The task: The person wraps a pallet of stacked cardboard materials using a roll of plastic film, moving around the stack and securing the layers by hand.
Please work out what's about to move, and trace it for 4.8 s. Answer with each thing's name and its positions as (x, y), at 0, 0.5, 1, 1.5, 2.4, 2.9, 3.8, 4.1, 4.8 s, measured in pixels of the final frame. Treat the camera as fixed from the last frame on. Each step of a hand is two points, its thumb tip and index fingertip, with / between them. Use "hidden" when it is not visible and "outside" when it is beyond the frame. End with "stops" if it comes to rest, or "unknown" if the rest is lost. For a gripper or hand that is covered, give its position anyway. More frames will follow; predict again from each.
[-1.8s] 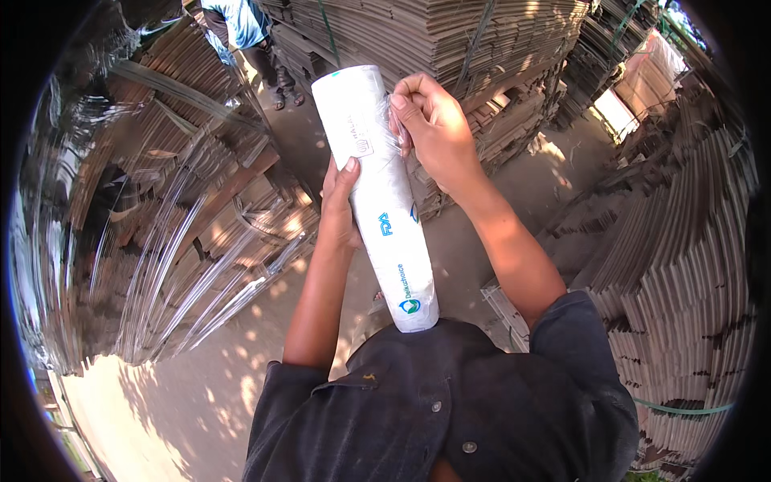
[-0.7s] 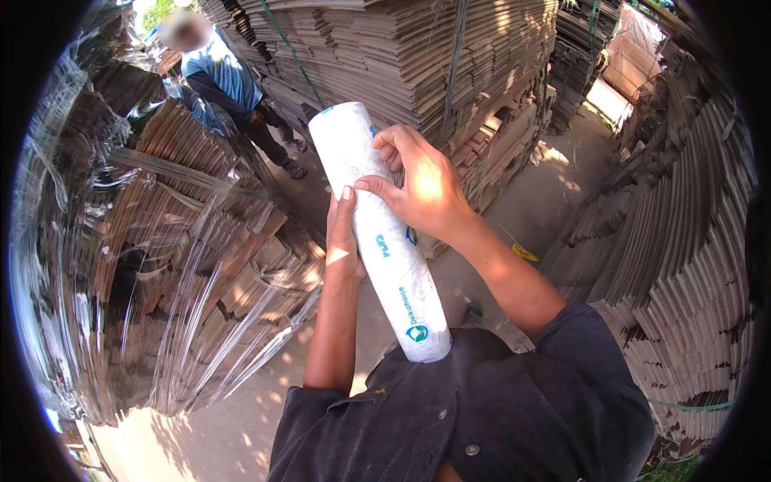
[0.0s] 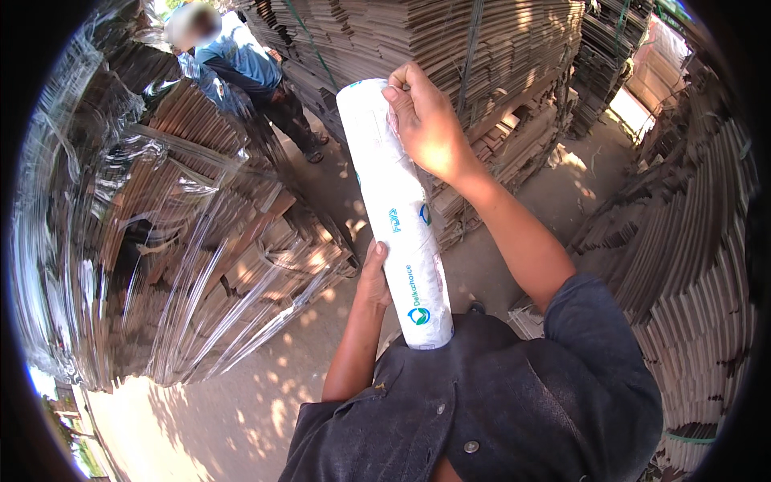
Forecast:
white roll of clear plastic film: (394, 211) (358, 192) (294, 294) (403, 324) (409, 329) (406, 321) (401, 314) (397, 310) (399, 302)
left hand: (375, 244)/(403, 223) (379, 259)/(360, 215) (238, 267)/(309, 246) (351, 427)/(391, 407) (356, 440)/(379, 430) (351, 440)/(373, 427) (355, 432)/(361, 411) (340, 423)/(364, 411) (338, 412)/(363, 401)
right hand: (384, 91)/(393, 94) (351, 75)/(354, 87) (313, 356)/(290, 336) (430, 436)/(430, 425) (416, 313)/(399, 310) (409, 313)/(398, 307) (412, 320)/(386, 297) (429, 333)/(403, 303) (400, 298)/(397, 287)

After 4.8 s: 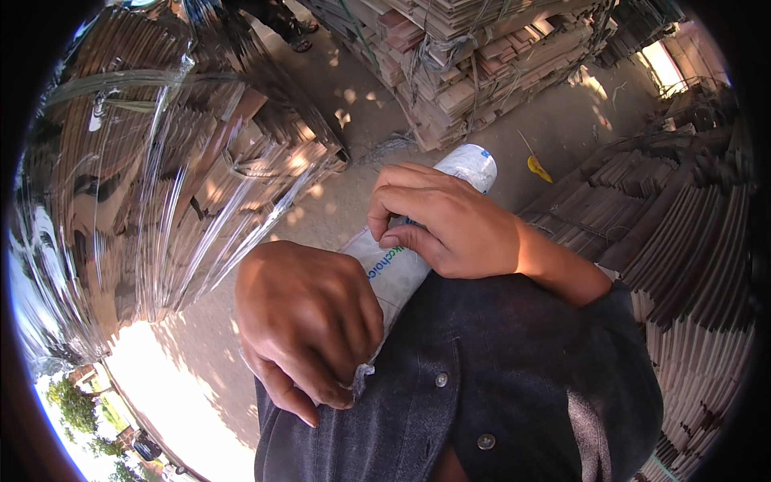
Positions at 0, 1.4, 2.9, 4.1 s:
white roll of clear plastic film: (392, 261) (400, 265) (397, 285) (383, 263)
left hand: (313, 426)/(343, 402) (321, 431)/(355, 410) (326, 437)/(359, 418) (281, 350)/(316, 342)
right hand: (392, 242)/(389, 230) (408, 226)/(407, 220) (403, 267)/(406, 254) (404, 207)/(414, 209)

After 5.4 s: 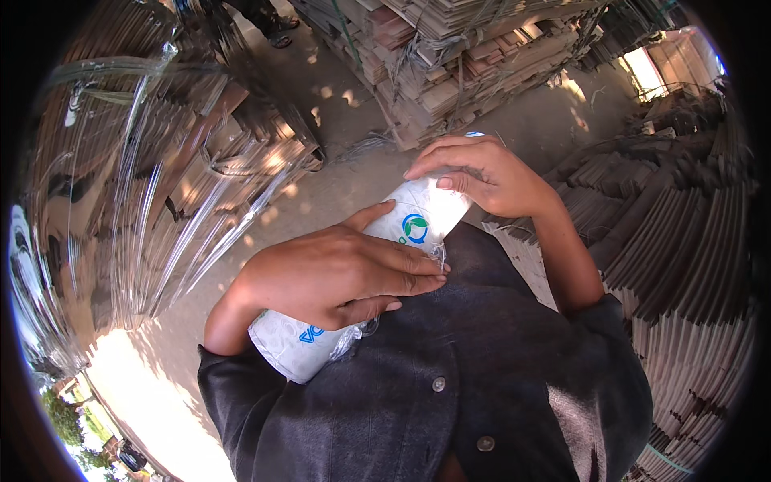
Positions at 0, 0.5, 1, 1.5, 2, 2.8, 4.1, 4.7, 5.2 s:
white roll of clear plastic film: (385, 247) (387, 250) (394, 241) (393, 239) (393, 238) (396, 235) (399, 227) (412, 197) (478, 166)
left hand: (390, 308)/(437, 288) (382, 325)/(433, 297) (389, 320)/(443, 295) (390, 313)/(451, 284) (390, 311)/(451, 286) (390, 310)/(451, 287) (386, 297)/(446, 268) (306, 234)/(343, 191) (359, 172)/(360, 153)
right hand: (435, 182)/(416, 170) (452, 206)/(421, 195) (446, 200)/(424, 180) (441, 186)/(443, 185) (453, 184)/(430, 156) (460, 201)/(446, 165) (485, 176)/(488, 169) (487, 141)/(492, 142) (496, 142)/(498, 140)

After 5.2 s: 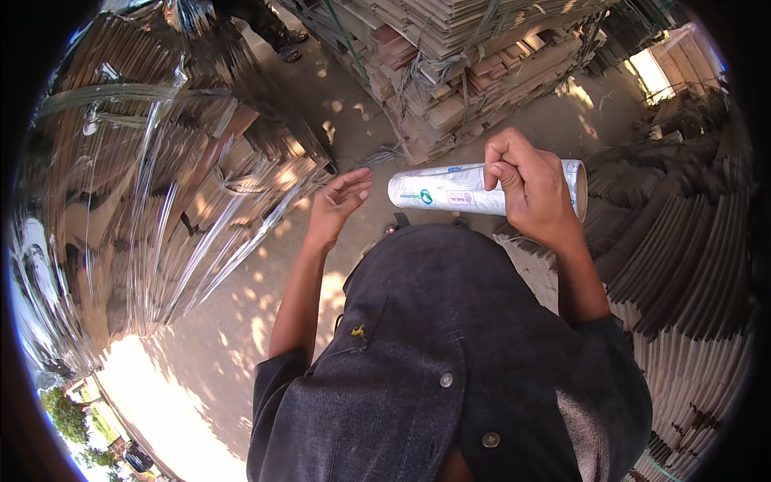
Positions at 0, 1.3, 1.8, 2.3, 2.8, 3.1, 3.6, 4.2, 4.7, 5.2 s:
white roll of clear plastic film: (476, 189) (422, 189) (401, 180) (388, 182) (377, 195) (385, 205) (395, 221) (380, 219) (359, 184) (348, 126)
left hand: (367, 191)/(368, 173) (347, 153)/(343, 154) (327, 137)/(325, 139) (328, 137)/(327, 138) (325, 142)/(322, 141) (317, 131)/(316, 131) (352, 123)/(349, 122) (315, 108)/(315, 109) (300, 82)/(297, 82) (287, 52)/(284, 53)
right hand: (493, 165)/(494, 164) (504, 156)/(504, 157) (485, 154)/(485, 156) (480, 165)/(478, 168) (496, 158)/(494, 160) (495, 166)/(492, 167) (531, 186)/(527, 185) (493, 151)/(491, 152) (412, 102)/(412, 111) (374, 76)/(371, 77)

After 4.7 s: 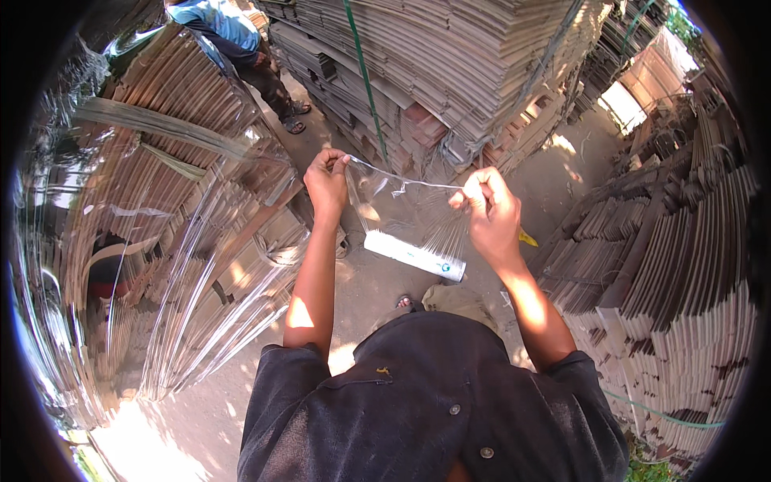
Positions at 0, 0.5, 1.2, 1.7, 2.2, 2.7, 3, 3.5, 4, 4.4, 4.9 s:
white roll of clear plastic film: (414, 255) (396, 201) (354, 143) (333, 103) (337, 93) (304, 84) (289, 81) (304, 91) (327, 122) (310, 130) (319, 121)
left hand: (344, 156)/(341, 157) (325, 125)/(322, 126) (291, 68)/(289, 70) (271, 31)/(268, 32) (279, 27)/(278, 27) (320, 118)/(321, 112) (324, 161)/(323, 155) (339, 190)/(341, 184) (342, 199)/(344, 195) (340, 205)/(338, 203) (340, 213)/(339, 208)
right hand: (469, 183)/(469, 190) (425, 157)/(423, 158) (371, 86)/(370, 85) (349, 64)/(350, 65) (369, 77)/(371, 78) (406, 175)/(405, 176) (393, 189)/(392, 189) (383, 209)/(382, 209) (374, 209)/(374, 209) (370, 212)/(371, 211) (368, 218)/(368, 218)

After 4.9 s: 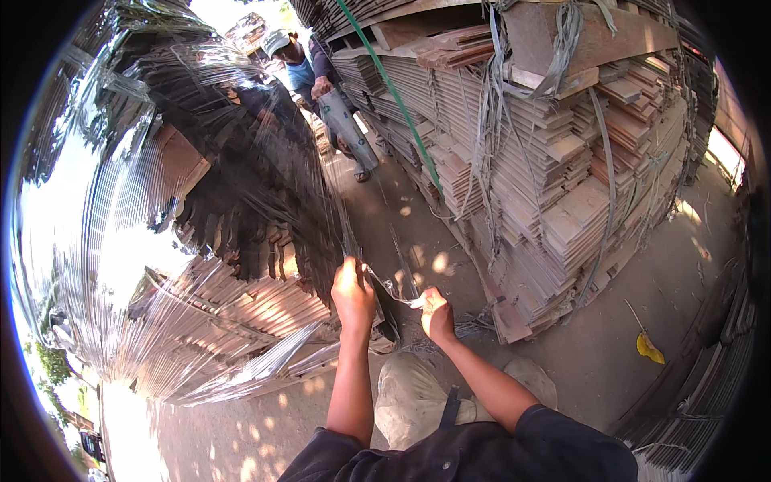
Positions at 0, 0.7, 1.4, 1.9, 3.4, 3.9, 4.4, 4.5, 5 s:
white roll of clear plastic film: (348, 130) (349, 153) (349, 155) (358, 156) hidden hidden hidden hidden hidden
left hand: (359, 273)/(356, 263) (361, 274)/(360, 274) (363, 279)/(364, 279) (387, 307)/(386, 306) (429, 432)/(444, 422) (472, 444)/(487, 437) (479, 415)/(496, 405) (479, 407)/(497, 396) (461, 404)/(474, 396)
right hand: (422, 298)/(422, 299) (428, 304)/(425, 304) (445, 306)/(445, 306) (464, 333)/(463, 334) (513, 417)/(513, 418) (535, 421)/(534, 421) (530, 401)/(530, 403) (532, 392)/(532, 393) (500, 385)/(501, 384)

